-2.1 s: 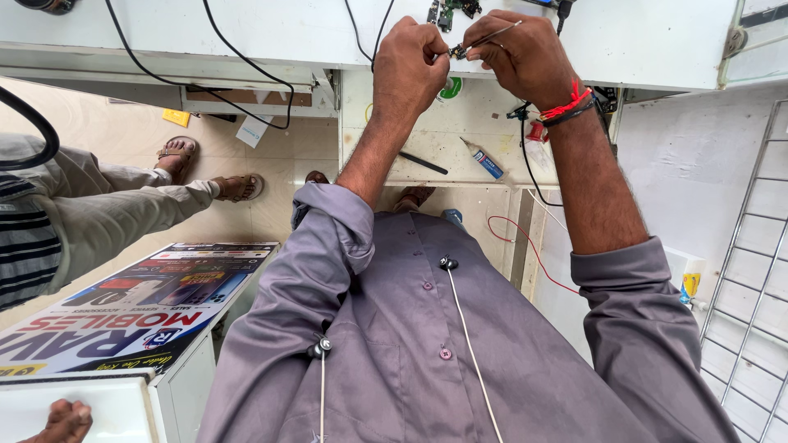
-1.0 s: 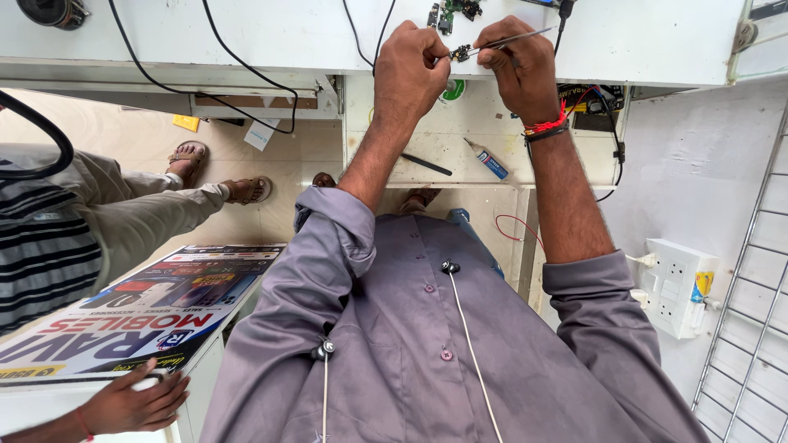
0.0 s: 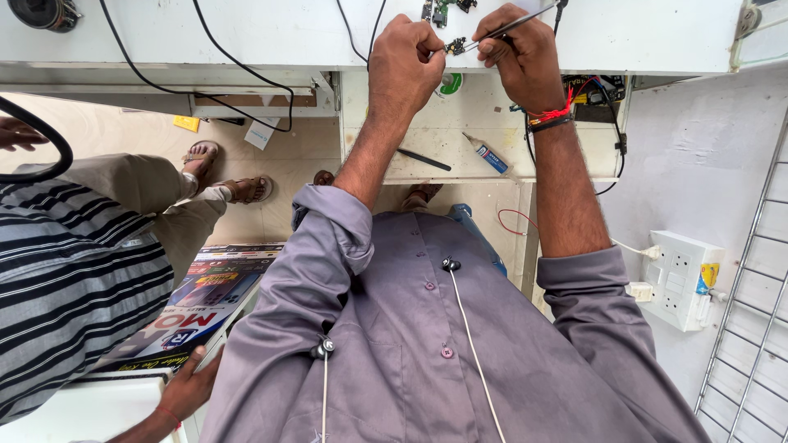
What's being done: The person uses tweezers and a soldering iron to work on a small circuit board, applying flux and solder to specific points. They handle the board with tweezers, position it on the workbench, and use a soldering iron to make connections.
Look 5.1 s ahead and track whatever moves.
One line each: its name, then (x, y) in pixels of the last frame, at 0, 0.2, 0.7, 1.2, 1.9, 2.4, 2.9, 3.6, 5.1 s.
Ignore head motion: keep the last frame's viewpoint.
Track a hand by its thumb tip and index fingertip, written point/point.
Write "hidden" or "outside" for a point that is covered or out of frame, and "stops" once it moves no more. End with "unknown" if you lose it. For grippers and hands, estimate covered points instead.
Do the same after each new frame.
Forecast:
silver tweezers: (511, 26) (511, 25) (510, 24) (505, 25) (485, 21) stops

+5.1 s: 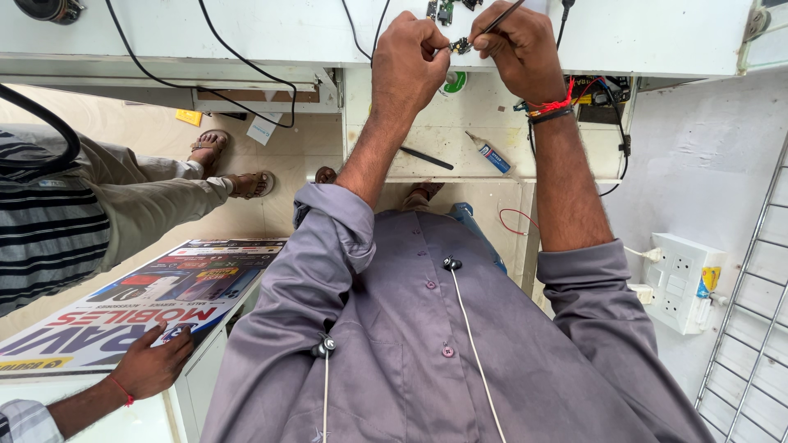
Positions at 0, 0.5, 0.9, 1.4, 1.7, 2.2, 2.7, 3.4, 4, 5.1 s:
small black circuit board: (459, 46) (461, 45) (459, 46) (461, 48) (460, 48) (462, 47) (464, 43) (465, 46) (464, 48) (451, 65)
silver tweezers: (499, 21) (501, 22) (507, 23) (509, 24) (515, 21) (525, 18) (520, 57) (522, 65) (519, 61) (503, 303)
blue plastic stool: (465, 217) (465, 217) (465, 217) (465, 217) (465, 217) (465, 217) (465, 217) (465, 217) (465, 217) (494, 292)
left hand: (445, 46)/(440, 50) (444, 46)/(438, 52) (444, 46)/(436, 54) (444, 50)/(437, 55) (444, 49)/(438, 51) (445, 50)/(438, 53) (446, 48)/(440, 53) (448, 49)/(440, 55) (446, 51)/(441, 55) (431, 62)/(422, 67)
right hand: (473, 40)/(476, 39) (473, 34)/(477, 37) (474, 31)/(476, 39) (476, 37)/(478, 44) (484, 29)/(483, 38) (483, 33)/(481, 40) (481, 58)/(488, 50) (487, 54)/(488, 54) (484, 53)/(485, 52) (481, 305)/(520, 301)

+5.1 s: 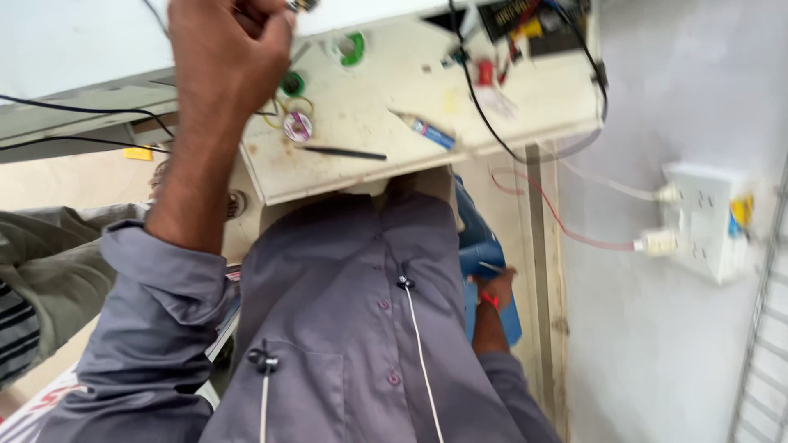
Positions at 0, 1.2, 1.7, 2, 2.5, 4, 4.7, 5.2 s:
small black circuit board: (299, 4) hidden (351, 115) (351, 115) (351, 115) (394, 141) stops
silver tweezers: (492, 267) (504, 219) (483, 203) hidden hidden (436, 167) (440, 161) (441, 167)
blue plastic stool: (483, 256) hidden (367, 180) (367, 180) (367, 180) hidden hidden hidden
left hand: (278, 5)/(269, 14) (355, 64)/(345, 67) (303, 198)/(300, 196) (315, 264)/(314, 265) (310, 237)/(310, 238) (389, 148)/(388, 138) stops
right hand: (469, 273)/(511, 262) (488, 204)/(490, 213) (468, 193)/(470, 199) (463, 218)/(466, 225) (477, 234)/(476, 240) (417, 155)/(422, 146) (426, 150)/(438, 144) (426, 153)/(437, 149)

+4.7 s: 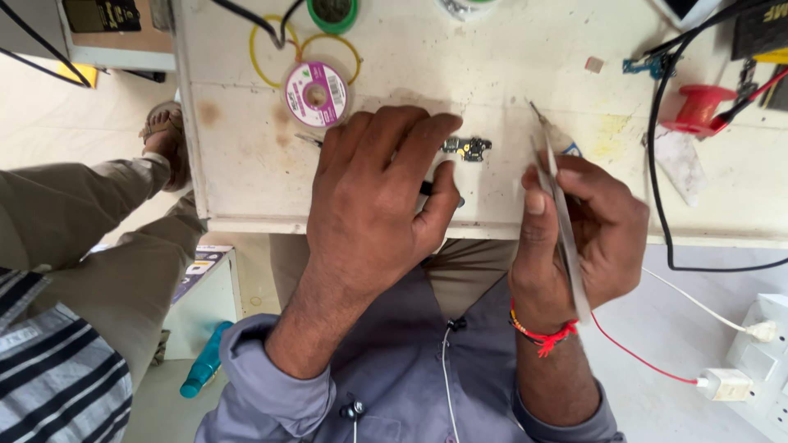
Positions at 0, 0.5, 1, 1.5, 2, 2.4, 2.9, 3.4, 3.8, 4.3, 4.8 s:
small black circuit board: (467, 148) (469, 151) (471, 152) (470, 154) (473, 154) (474, 155) (474, 153) (472, 152) (472, 155) (470, 156) (466, 167)
silver tweezers: (560, 221) (552, 234) (556, 239) (533, 236) (526, 244) (518, 248) (504, 251) (517, 247) (524, 240) (537, 252) (551, 255)
left hand: (442, 169)/(448, 127) (437, 162)/(449, 134) (447, 166)/(458, 142) (448, 164)/(456, 143) (447, 165)/(457, 148) (446, 165)/(458, 152) (448, 165)/(460, 152) (451, 159)/(456, 153) (452, 159)/(451, 151) (450, 164)/(453, 149) (424, 170)/(460, 142)
right hand: (532, 189)/(562, 182) (526, 193)/(554, 190) (534, 198)/(558, 192) (496, 191)/(512, 198) (487, 196)/(508, 201) (483, 197)/(502, 207) (478, 196)/(492, 210) (490, 197)/(513, 208) (493, 193)/(517, 196) (517, 202)/(551, 207) (536, 210)/(570, 206)

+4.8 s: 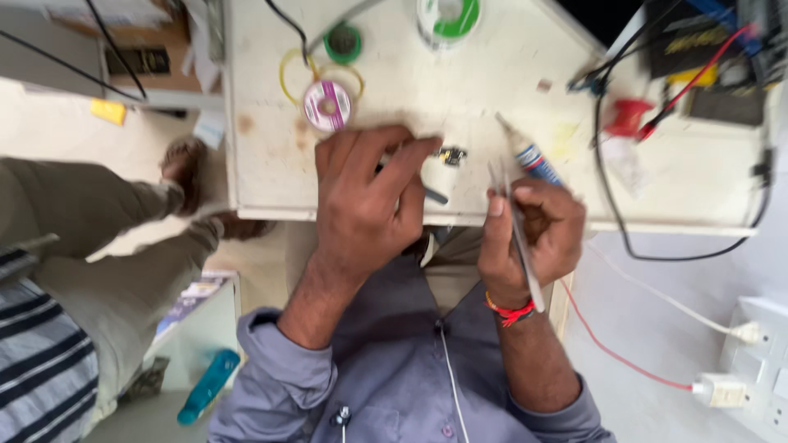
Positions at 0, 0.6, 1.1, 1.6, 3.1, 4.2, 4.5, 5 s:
small black circuit board: (449, 155) (449, 155) (449, 155) (449, 155) (481, 198) (479, 198) (473, 196) (477, 191)
silver tweezers: (518, 236) (516, 250) (498, 245) (509, 255) (536, 242) (510, 224) (509, 214) (510, 227)
gray soldering iron: hidden hidden hidden hidden (323, 224) (330, 223) (329, 225) (342, 235)
left hand: (409, 169)/(431, 142) outside outside unknown
right hand: (501, 201)/(527, 195) (500, 213)/(520, 205) (484, 208)/(499, 206) (494, 218)/(504, 214) (513, 210)/(522, 213) (499, 202)/(506, 202) (489, 197)/(502, 195) (483, 200)/(511, 196)

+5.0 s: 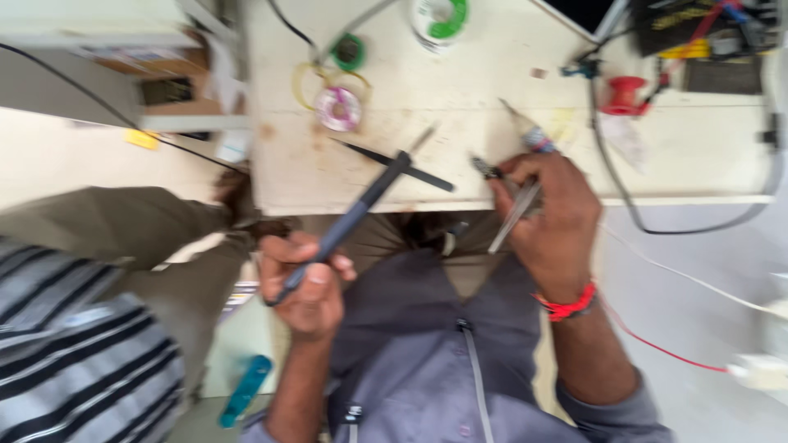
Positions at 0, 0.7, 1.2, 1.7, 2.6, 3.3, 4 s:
small black circuit board: (486, 169) (459, 157) stops
silver tweezers: (520, 206) (607, 216) (580, 235) (512, 177) (511, 176) (522, 207) (461, 190)
gray soldering iron: (351, 219) (344, 212) (337, 207) (333, 210) (329, 211) (316, 212) (303, 219)
left hand: (319, 265)/(306, 249) (304, 270)/(294, 253) (290, 265)/(286, 249) (283, 271)/(293, 237) (281, 270)/(292, 238) (268, 275)/(279, 243) (255, 281)/(267, 252)
right hand: (492, 180)/(520, 173) (586, 196)/(574, 172) (549, 200)/(570, 194) (476, 167)/(487, 148) (473, 161)/(481, 150) (478, 183)/(490, 171) (427, 196)/(425, 174)

